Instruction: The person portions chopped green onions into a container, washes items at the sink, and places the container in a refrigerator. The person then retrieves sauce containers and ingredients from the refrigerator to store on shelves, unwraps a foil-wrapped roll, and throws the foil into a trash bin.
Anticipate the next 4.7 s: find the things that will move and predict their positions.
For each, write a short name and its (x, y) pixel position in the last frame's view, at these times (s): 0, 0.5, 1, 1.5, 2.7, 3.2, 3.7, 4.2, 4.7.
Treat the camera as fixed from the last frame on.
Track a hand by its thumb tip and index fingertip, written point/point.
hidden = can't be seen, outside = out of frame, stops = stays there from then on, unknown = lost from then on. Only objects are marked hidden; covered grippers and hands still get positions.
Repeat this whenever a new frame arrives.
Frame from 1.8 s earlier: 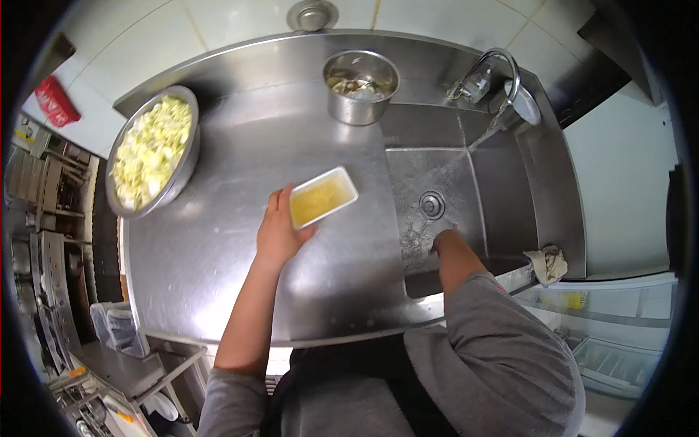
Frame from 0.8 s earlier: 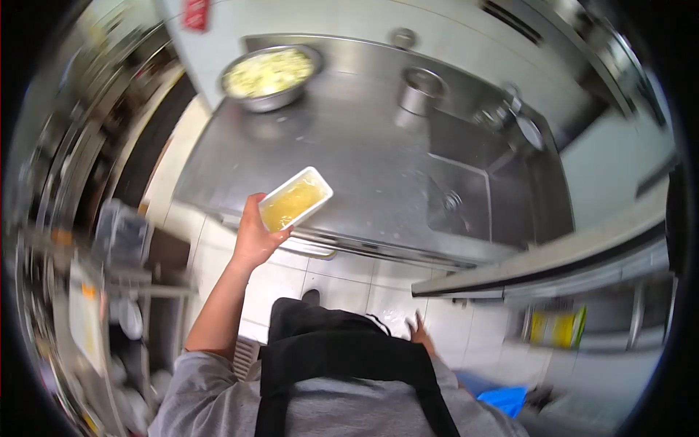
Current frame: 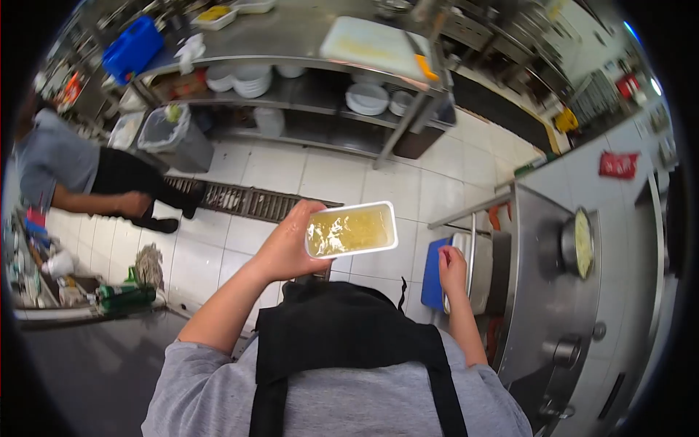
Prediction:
white rectangular tub of yellow liquid: (351, 229) (128, 187) (69, 260) (40, 280) hidden hidden hidden hidden hidden
left hand: (327, 255)/(322, 206) (158, 222)/(132, 200) (104, 271)/(87, 275) (59, 285)/(49, 298) (32, 271)/(30, 275) stops
right hand: (442, 254)/(441, 251) (171, 188)/(153, 147) (101, 257)/(81, 259) (58, 273)/(49, 276) unknown

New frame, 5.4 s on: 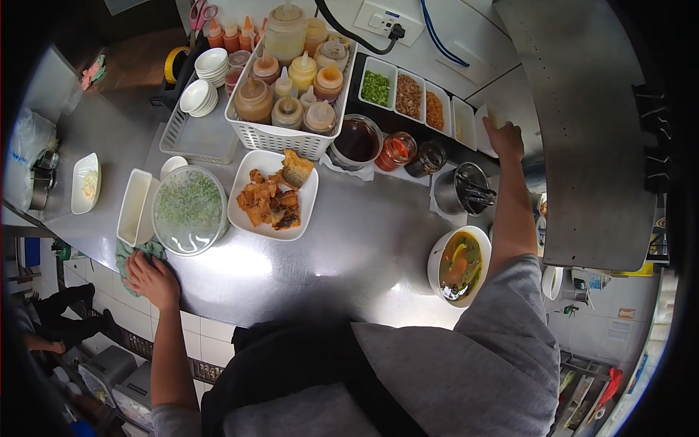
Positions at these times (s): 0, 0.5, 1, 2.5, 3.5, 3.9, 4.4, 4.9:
white rectangular tub of yellow liquid: (487, 129) (470, 117) (487, 130) stops
green cleaning cloth: (138, 261) (138, 261) (138, 260) (162, 254) (182, 275) stops
round clear lidded container of chopped green onions: (189, 210) (189, 210) (189, 210) (189, 210) (189, 210) (190, 220) (182, 248) (145, 244)
empty white rectangular tub: (135, 208) (135, 208) (135, 208) (135, 208) (135, 208) (142, 199) (109, 242) (80, 280)
right hand: (483, 118)/(507, 128) (469, 108)/(490, 118) (484, 114)/(505, 124) (251, 267)/(247, 262) (208, 239)/(221, 234) (217, 246)/(216, 245) (220, 266)/(214, 265) (166, 251)/(170, 248)

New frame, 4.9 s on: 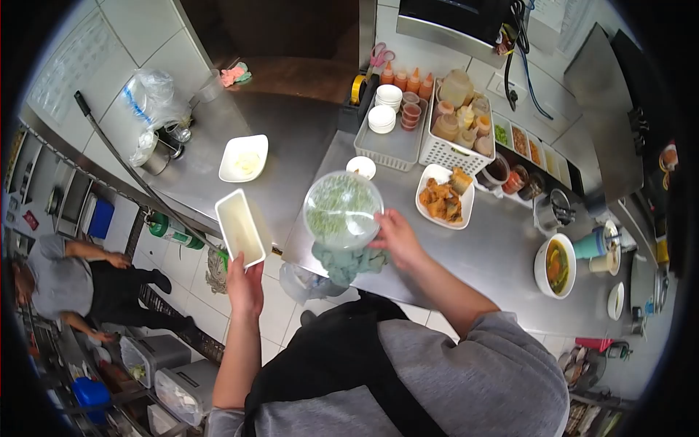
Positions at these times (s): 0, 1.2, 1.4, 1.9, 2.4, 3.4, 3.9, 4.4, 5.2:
round clear lidded container of chopped green onions: (343, 211) (333, 198) (338, 196) (257, 217) (145, 323) (70, 291) (60, 221) (55, 197) (89, 121)
empty white rectangular tub: (240, 228) (588, 174) (580, 178) (309, 131) (285, 141) hidden hidden hidden hidden
left hand: (239, 254)/(241, 243) (303, 194)/(305, 197) (306, 192)/(310, 203) (220, 235)/(235, 236) (134, 339)/(142, 338) (71, 303)/(76, 302) (54, 228)/(62, 225) (52, 207)/(58, 200) (85, 122)/(91, 122)
right hand: (376, 214)/(372, 216) (594, 189)/(591, 188) (586, 191)/(580, 185) (338, 136)/(331, 133) (305, 132)/(309, 123) (67, 281)/(70, 278) (63, 222)/(59, 208) (58, 191)/(52, 190) (92, 123)/(89, 116)

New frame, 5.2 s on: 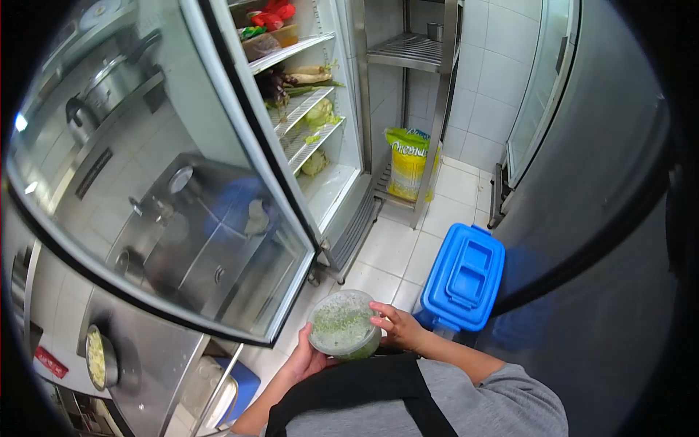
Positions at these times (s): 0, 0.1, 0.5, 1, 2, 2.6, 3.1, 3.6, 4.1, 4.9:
round clear lidded container of chopped green onions: (345, 326) (353, 296) (398, 180) (531, 127) (541, 112) (539, 114) (545, 87) (568, 74) (557, 62) (569, 73)
fogged glass refrigerator door: (541, 87) (541, 87) (541, 87) (541, 87) (548, 72) (504, 40) (505, 32) stops
left hand: (308, 320)/(336, 321) (317, 288)/(346, 293) (373, 169)/(383, 184) (511, 82)/(517, 89) (565, 54)/(566, 54) (490, 30)/(481, 17) (532, 94)/(532, 79) (564, 77)/(561, 68) (548, 58)/(546, 52) (567, 75)/(564, 69)
right hand: (372, 340)/(370, 320) (379, 309)/(375, 284) (413, 203)/(421, 173) (527, 141)/(541, 127) (536, 131)/(551, 110) (535, 130)/(552, 112) (540, 115)/(559, 93) (561, 133)/(572, 114) (564, 140)/(571, 122) (567, 140)/(571, 126)

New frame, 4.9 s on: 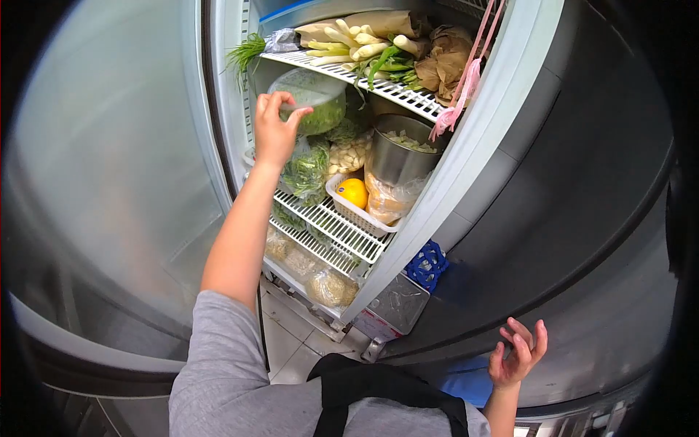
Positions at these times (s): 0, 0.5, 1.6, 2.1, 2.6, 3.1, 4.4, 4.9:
left hand: (308, 111)/(292, 104) (349, 78)/(346, 67) unknown
right hand: (502, 343)/(517, 336) (492, 344)/(499, 336) unknown

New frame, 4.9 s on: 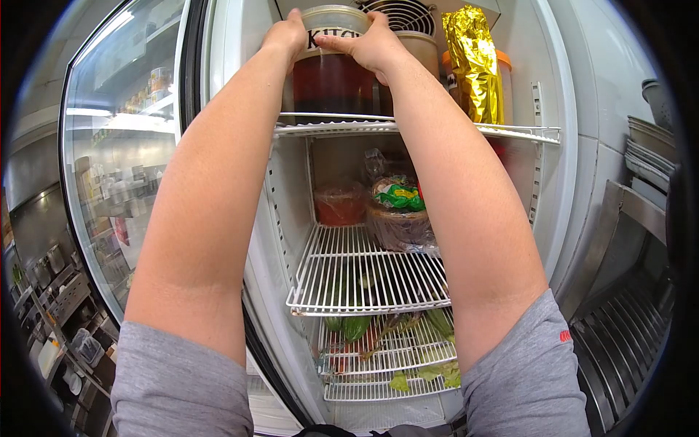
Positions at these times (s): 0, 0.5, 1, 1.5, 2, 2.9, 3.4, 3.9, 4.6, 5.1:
large jar of dark sauce labeled KITCHEN: (333, 66) (332, 64) (339, 4) (87, 202) (129, 415) (119, 432) (117, 436) outside hidden hidden
hoisin sauce jar with orange lid: hidden hidden (334, 87) (334, 87) (334, 87) (331, 70) (322, 74) (330, 70) hidden hidden
left hand: (306, 4)/(296, 28) (306, 13)/(327, 39) outside (38, 262)/(151, 204) outside/(165, 415) unknown
right hand: (314, 47)/(371, 17) (308, 60)/(366, 49) outside (20, 261)/(153, 64) outside/(125, 344) (335, 63)/(330, 52) (347, 47)/(338, 31) (328, 30)/(355, 23) outside unknown

